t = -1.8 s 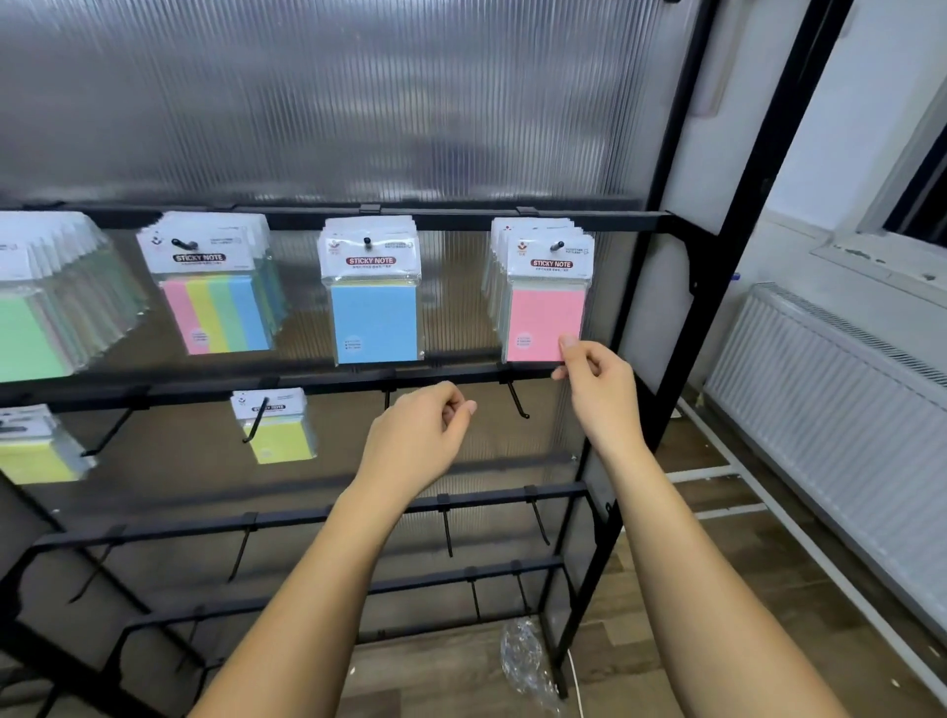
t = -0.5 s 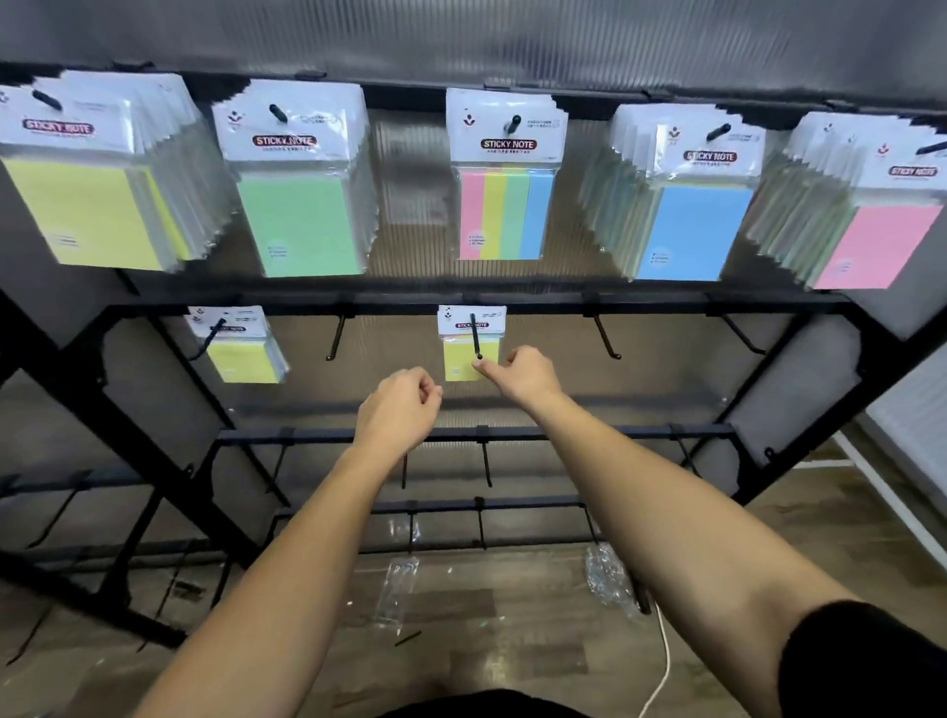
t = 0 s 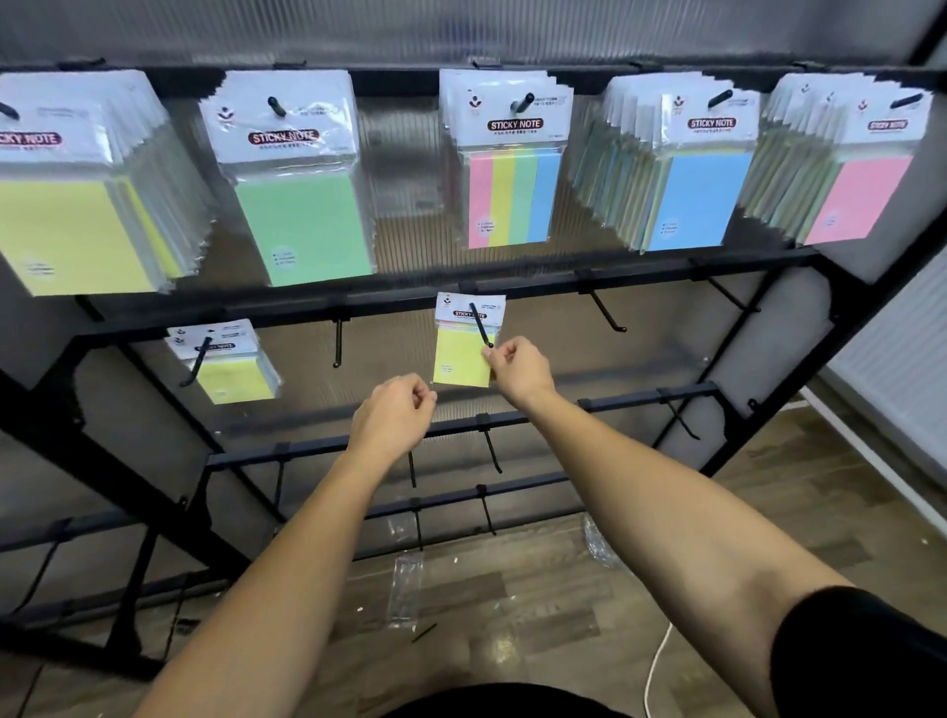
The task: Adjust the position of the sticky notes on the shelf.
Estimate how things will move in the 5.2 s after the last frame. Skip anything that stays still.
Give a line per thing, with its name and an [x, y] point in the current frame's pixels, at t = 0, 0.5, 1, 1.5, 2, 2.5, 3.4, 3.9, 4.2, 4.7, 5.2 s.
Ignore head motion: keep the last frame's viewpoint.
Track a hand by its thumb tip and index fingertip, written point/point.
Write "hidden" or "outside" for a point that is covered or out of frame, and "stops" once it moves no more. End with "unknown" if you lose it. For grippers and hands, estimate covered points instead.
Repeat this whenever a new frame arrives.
yellow sticky note pack: [466, 340] [479, 368] [514, 359] [543, 359] [542, 399] [624, 460] [393, 511] [51, 424] outside outside [22, 204]
rainbow striped sticky note pack: hidden [454, 323] [454, 323] [468, 331] [472, 385] [586, 497] [166, 708] outside outside outside outside
left hand: [432, 390]/[428, 400] [420, 393]/[416, 403] [453, 356]/[432, 348] [464, 352]/[453, 358] [460, 380]/[450, 401] [501, 442]/[493, 482] [243, 531]/[244, 580] outside outside outside outside/[17, 455]
right hand: [486, 346]/[497, 360] [499, 368]/[511, 401] [546, 365]/[545, 396] [572, 363]/[571, 400] [570, 398]/[569, 436] [637, 450]/[656, 501] [433, 486]/[461, 543] [139, 412]/[171, 480] [16, 261]/[50, 342] [43, 200]/[82, 278] [71, 203]/[108, 278]

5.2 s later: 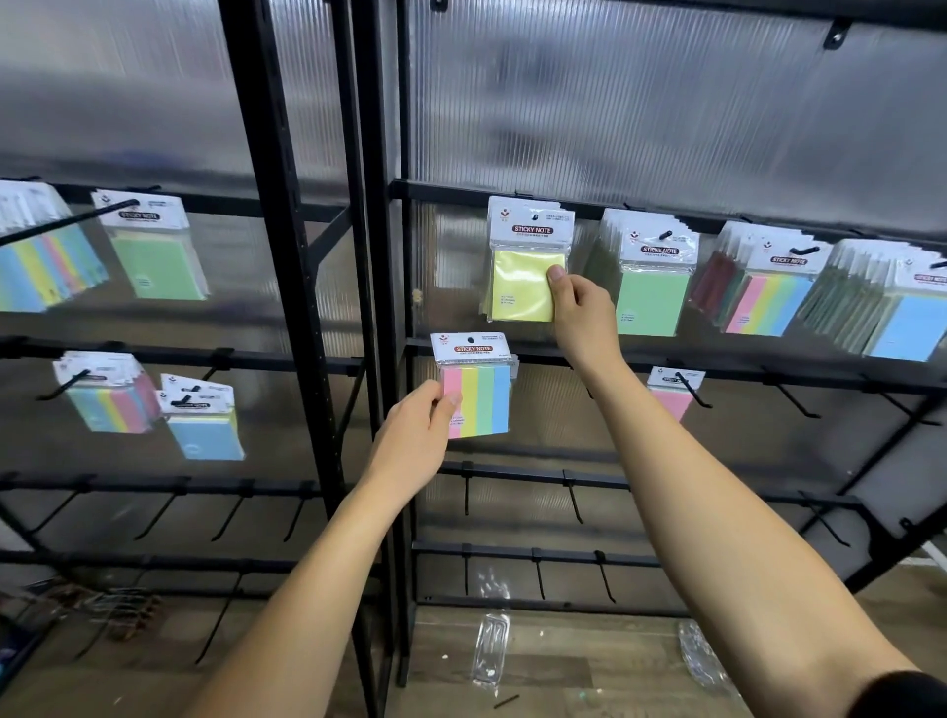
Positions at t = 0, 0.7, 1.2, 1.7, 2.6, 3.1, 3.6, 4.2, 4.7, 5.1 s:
rainbow striped sticky note pack: [473, 386] [474, 391] [495, 406] [658, 410] [843, 294] [809, 294] [779, 292] stops
left hand: [452, 392]/[458, 405] [452, 398]/[460, 403] [476, 410]/[478, 425] [635, 412]/[632, 430] [746, 389]/[733, 408] [736, 391]/[731, 415] [730, 388]/[727, 410] [695, 405]/[690, 418] [652, 415]/[648, 423] [639, 418]/[635, 424]
right hand: [555, 270]/[566, 312] [561, 267]/[572, 312] [555, 366]/[543, 397] [688, 413]/[672, 435] [866, 294]/[861, 324] [833, 294]/[824, 322] [797, 305]/[782, 329] [729, 417]/[724, 430] [681, 409]/[689, 407] [671, 405]/[694, 416]

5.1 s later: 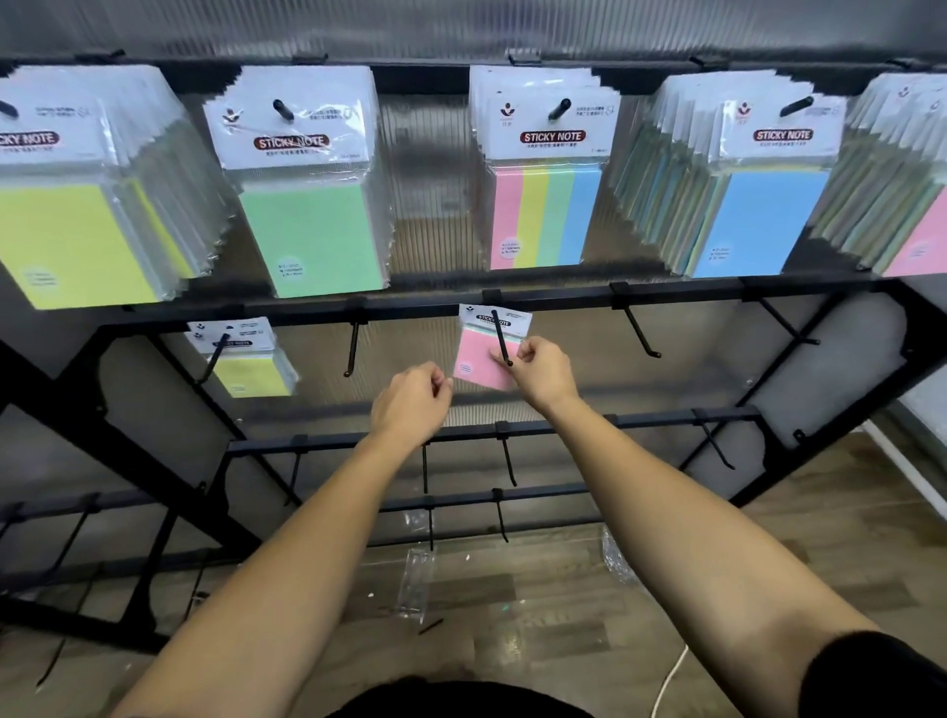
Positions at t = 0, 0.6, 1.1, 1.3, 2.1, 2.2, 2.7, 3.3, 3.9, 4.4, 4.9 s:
pink sticky note pack: [490, 348] [500, 411] [360, 450] [315, 429] [265, 413] [262, 415] [229, 455] [282, 465] [352, 439] [315, 419] [612, 451]
yellow sticky note pack: [243, 360] [243, 360] [243, 360] [243, 360] [247, 367] [243, 373] [157, 463] [105, 471] [167, 403] [125, 394] [453, 393]
left hand: [447, 378]/[444, 385] [435, 453]/[431, 469] [311, 488]/[312, 502] [260, 455]/[258, 464] [254, 388]/[233, 401] [245, 391]/[234, 415] [152, 474]/[117, 525] [88, 489]/[65, 548] [142, 419]/[121, 479] [101, 409]/[82, 473] [416, 403]/[397, 450]
right hand: [496, 351]/[521, 365] [514, 399]/[529, 427] [379, 440]/[395, 465] [330, 421]/[353, 446] [281, 408]/[306, 438] [280, 410]/[302, 441] [252, 452]/[270, 478] [316, 464]/[320, 498] [396, 439]/[396, 491] [358, 419]/[362, 472] [654, 460]/[636, 496]

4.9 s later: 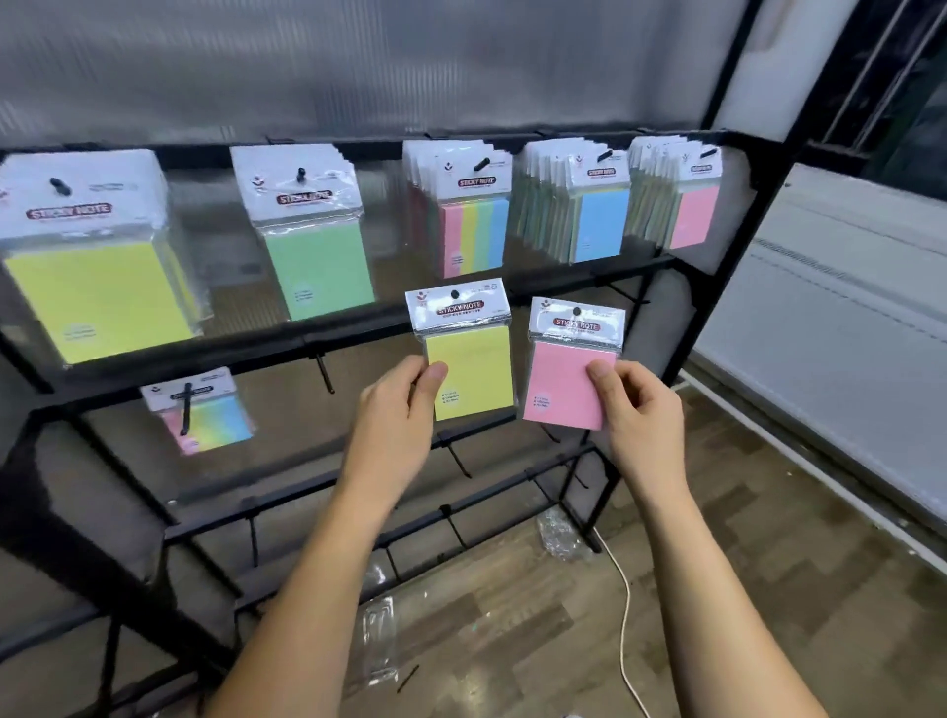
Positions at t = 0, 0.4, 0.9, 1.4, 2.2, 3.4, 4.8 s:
pink sticky note pack: [571, 364] [679, 302] [726, 224] [716, 188] [701, 198] hidden hidden
yellow sticky note pack: [465, 351] [602, 295] [645, 266] [651, 255] [637, 259] [350, 304] [122, 253]
left hand: [440, 365]/[431, 405] [583, 305]/[579, 337] [635, 274]/[639, 302] [646, 261]/[658, 282] [641, 264]/[642, 281] [291, 384]/[313, 400] [119, 474]/[127, 491]
right hand: [596, 363]/[590, 394] [704, 298]/[692, 324] [750, 219]/[736, 240] [739, 180]/[725, 203] [716, 193]/[721, 227] [382, 307]/[393, 333] [124, 254]/[189, 314]

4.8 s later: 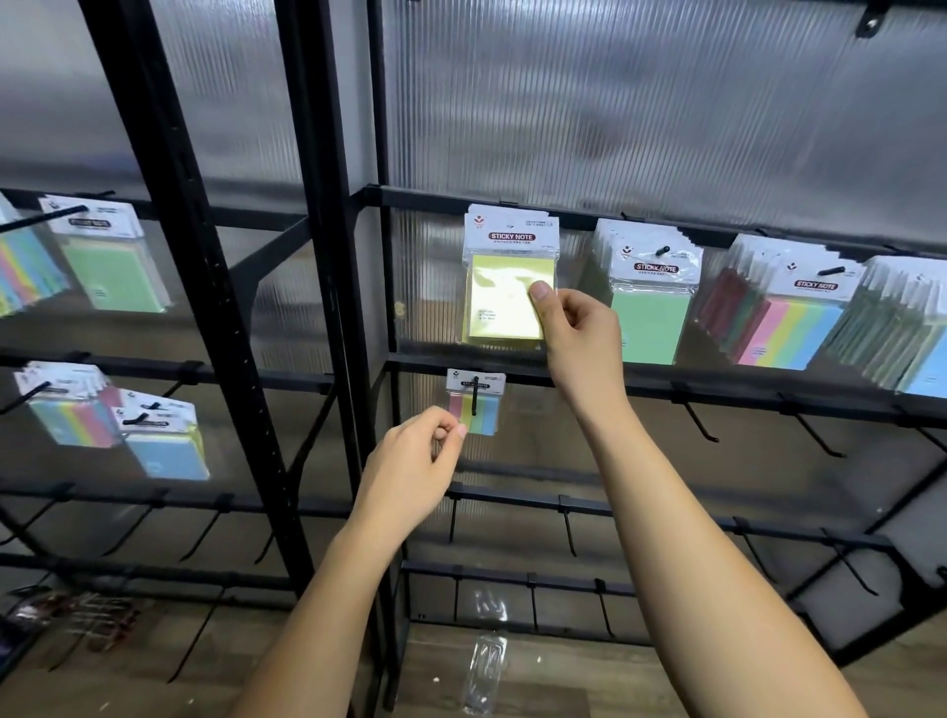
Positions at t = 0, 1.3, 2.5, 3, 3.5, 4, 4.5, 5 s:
rainbow striped sticky note pack: [473, 403] [473, 403] [471, 405] [481, 426] [517, 439] [542, 448] [552, 467] [629, 470]
pink sticky note pack: hidden hidden hidden [469, 386] [469, 386] [479, 400] [485, 448] [603, 471]
left hand: [459, 426]/[458, 441] [458, 424]/[457, 437] [427, 430]/[426, 440] [424, 442]/[425, 453] [444, 426]/[441, 428] [473, 423]/[463, 419] [469, 436]/[462, 463] [526, 456]/[513, 490]
right hand: [536, 284]/[557, 334] [535, 299]/[542, 351] [479, 406]/[495, 419] [495, 424]/[504, 451] [536, 433]/[550, 467] [560, 438]/[571, 474] [573, 457]/[578, 493] [661, 472]/[665, 515]

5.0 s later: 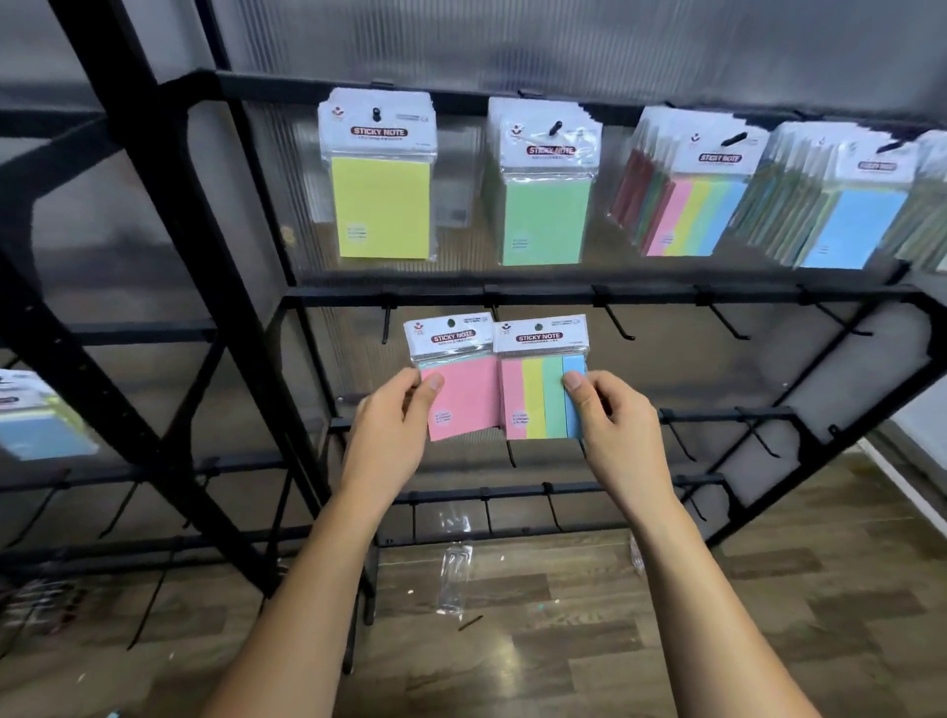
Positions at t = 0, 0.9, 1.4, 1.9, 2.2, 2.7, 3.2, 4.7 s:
rainbow striped sticky note pack: [542, 378] [744, 197] [715, 198] [704, 194] stops
pink sticky note pack: [457, 378] [812, 226] [838, 240] [828, 278] [837, 310] outside outside outside
left hand: [433, 377]/[421, 414] [626, 276]/[623, 292] [624, 286]/[621, 305] [639, 323]/[632, 352] [687, 348]/[676, 376] [865, 318]/[846, 342] [936, 289]/[933, 300] outside
right hand: [571, 374]/[576, 416] [785, 192]/[772, 238] [755, 196]/[743, 238] [725, 285]/[712, 314] [769, 358]/[758, 384] [944, 315]/[917, 332] outside outside

